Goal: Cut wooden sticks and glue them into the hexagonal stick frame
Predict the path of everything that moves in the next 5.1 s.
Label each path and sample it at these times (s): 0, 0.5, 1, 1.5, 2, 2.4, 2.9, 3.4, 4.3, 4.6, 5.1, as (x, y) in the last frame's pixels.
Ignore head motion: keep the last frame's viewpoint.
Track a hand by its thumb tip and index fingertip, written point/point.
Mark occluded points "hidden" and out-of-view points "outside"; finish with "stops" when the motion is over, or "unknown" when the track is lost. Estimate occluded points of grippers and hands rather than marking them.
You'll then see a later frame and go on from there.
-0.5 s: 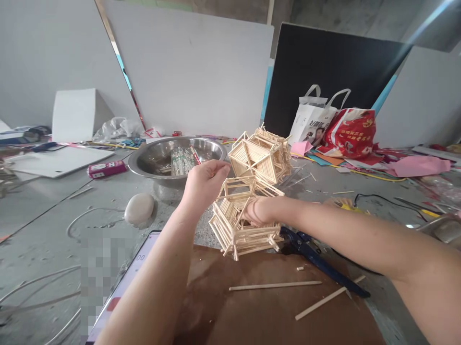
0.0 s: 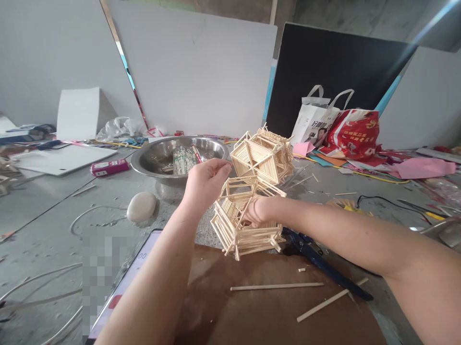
short wooden stick: (248, 206) (250, 201) (297, 235) (295, 280) (273, 280) (280, 311) (287, 288) (293, 310) (296, 307) (298, 304) (289, 307)
long wooden stick: (331, 300) (331, 300) (331, 300) (331, 300) (296, 305) (311, 268) (307, 257) (292, 256) (298, 262) (304, 263) (293, 257)
left hand: (228, 168)/(231, 166) (230, 164)/(234, 164) (235, 153)/(243, 154) (284, 300)/(282, 309) (284, 291)/(282, 303) (290, 312)/(296, 312) (292, 301)/(293, 319) (300, 321)/(291, 338) (301, 329)/outside (306, 325)/(297, 332) (299, 313)/(297, 322)

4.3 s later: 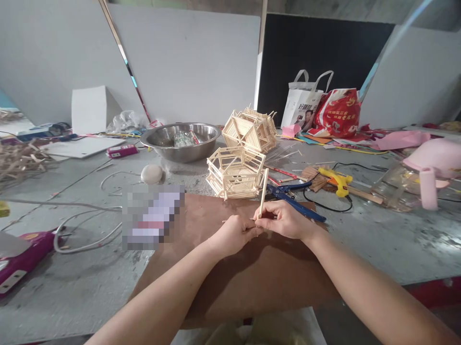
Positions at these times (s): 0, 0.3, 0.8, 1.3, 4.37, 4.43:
blue cutting pliers: (291, 197) (291, 197) (291, 197) (283, 190) (274, 187) (274, 187)
yellow glue gun: (337, 180) (337, 180) (337, 180) (337, 180) (328, 172) (328, 174)
short wooden stick: (259, 217) (259, 214) (254, 218) (251, 216) stops
long wooden stick: (264, 194) (268, 193) (261, 192) (260, 190) (254, 191) (254, 191)
left hand: (262, 230)/(252, 243) (263, 225)/(260, 233) (259, 219)/(260, 229) (257, 217)/(259, 225) (255, 215)/(255, 231) (255, 215)/(255, 230)
right hand: (257, 222)/(256, 224) (257, 219)/(256, 221) (266, 206)/(269, 199) (290, 198)/(291, 197) (332, 179)/(331, 185) (330, 182)/(330, 183)

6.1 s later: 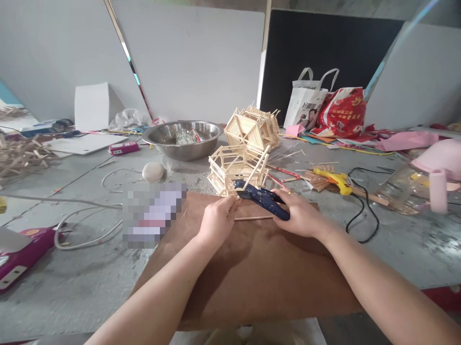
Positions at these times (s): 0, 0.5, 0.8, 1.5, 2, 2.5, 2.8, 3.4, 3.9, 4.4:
blue cutting pliers: (264, 199) (262, 201) (263, 200) (263, 202) (262, 201) (262, 197) (263, 197) (262, 214) (250, 249) (271, 236)
long wooden stick: (254, 172) (261, 179) (263, 178) (264, 178) (260, 179) (244, 201) (238, 199) (243, 205) (247, 210) (246, 212)
left hand: (237, 203)/(237, 211) (237, 206)/(236, 214) (239, 206)/(239, 214) (241, 207)/(242, 211) (242, 206)/(244, 211) (238, 208)/(238, 216) (235, 205)/(234, 213) (245, 221)/(246, 217) (243, 214)/(241, 213) (243, 215)/(239, 217)
right hand: (277, 216)/(269, 194) (277, 218)/(269, 194) (281, 214)/(270, 196) (272, 214)/(271, 205) (275, 214)/(274, 210) (270, 208)/(278, 204) (272, 207)/(277, 197) (268, 222)/(265, 207) (272, 243)/(263, 236) (297, 233)/(282, 229)

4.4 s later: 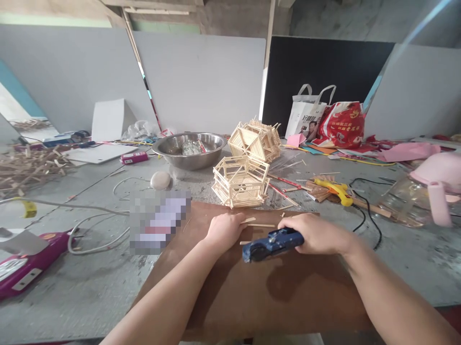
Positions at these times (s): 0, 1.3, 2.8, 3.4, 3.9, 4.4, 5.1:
blue cutting pliers: (272, 244) (288, 195) (266, 215) (296, 203) (290, 202) (284, 207) (282, 207)
short wooden stick: hidden (256, 221) hidden (256, 214) (248, 212) (251, 214) (249, 219)
long wooden stick: (249, 220) (259, 218) hidden (259, 213) (251, 211) (254, 213) (251, 218)
left hand: (245, 224)/(242, 225) (267, 228)/(263, 238) (264, 218)/(268, 213) (263, 223)/(267, 226) (260, 218)/(261, 220) (262, 222)/(264, 223) (260, 228)/(261, 230)
right hand: (299, 242)/(283, 238) (275, 210)/(276, 208) (263, 228)/(261, 222) (276, 214)/(273, 207) (276, 215)/(274, 207) (276, 218)/(273, 208) (276, 219)/(273, 211)

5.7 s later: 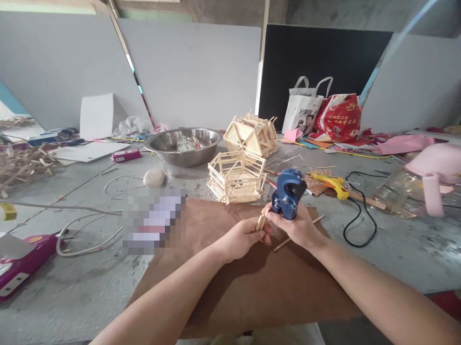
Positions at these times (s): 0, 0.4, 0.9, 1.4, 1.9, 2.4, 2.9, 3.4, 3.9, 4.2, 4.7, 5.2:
blue cutting pliers: (288, 194) (275, 204) (280, 201) (283, 200) (280, 190) (265, 201) (261, 205) (262, 206) (263, 206) (263, 205) (262, 205) (290, 186)
short wooden stick: (259, 222) (259, 223) (260, 224) (260, 222) (245, 206) (241, 203) (243, 201) (244, 202) (244, 208) (245, 208) (245, 207) (274, 180)
long wooden stick: (262, 220) (261, 222) (263, 222) (263, 220) (247, 204) (243, 201) (245, 200) (247, 201) (247, 207) (247, 207) (248, 206) (277, 181)
left hand: (269, 233)/(272, 236) (271, 234)/(278, 238) (273, 234)/(275, 237) (272, 233)/(269, 242) (255, 216)/(253, 223) (234, 212)/(236, 218) (235, 212)/(239, 215) (237, 214)/(238, 223) (241, 215)/(240, 225) (241, 216)/(240, 224) (241, 216)/(239, 224) (264, 194)/(266, 193)
right hand: (269, 214)/(269, 211) (265, 222)/(265, 218) (264, 224)/(264, 218) (264, 223)/(265, 221) (273, 209)/(271, 202) (275, 212)/(273, 193) (274, 214)/(270, 197) (274, 214)/(271, 202) (274, 216)/(275, 207) (275, 216)/(276, 208) (271, 215)/(276, 211) (289, 198)/(294, 205)

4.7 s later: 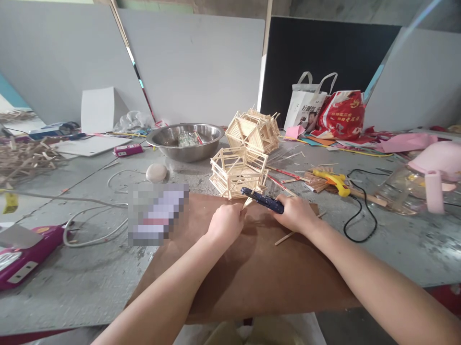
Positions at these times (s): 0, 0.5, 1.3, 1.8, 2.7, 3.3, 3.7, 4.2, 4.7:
blue cutting pliers: (264, 200) (294, 182) (294, 189) (291, 182) (283, 177) (288, 165) stops
short wooden stick: (247, 202) (276, 176) (282, 187) (281, 200) (271, 195) (251, 177) (242, 158) (252, 195) (262, 232)
long wooden stick: (249, 201) (278, 177) (285, 192) (284, 204) (273, 199) (258, 175) (248, 155) (254, 194) (260, 235)
left hand: (243, 211)/(241, 219) (265, 190)/(267, 189) (270, 196)/(272, 197) (270, 213)/(272, 213) (259, 203)/(261, 204) (264, 182)/(263, 195) (251, 161)/(252, 177) (261, 157)/(258, 166) (260, 233)/(254, 236)
right hand: (273, 211)/(277, 207) (290, 194)/(295, 201) (290, 198)/(302, 208) (289, 194)/(304, 188) (280, 184)/(297, 176) (267, 172)/(263, 176) (270, 146)/(272, 154) (266, 149)/(269, 156) (277, 191)/(281, 197)

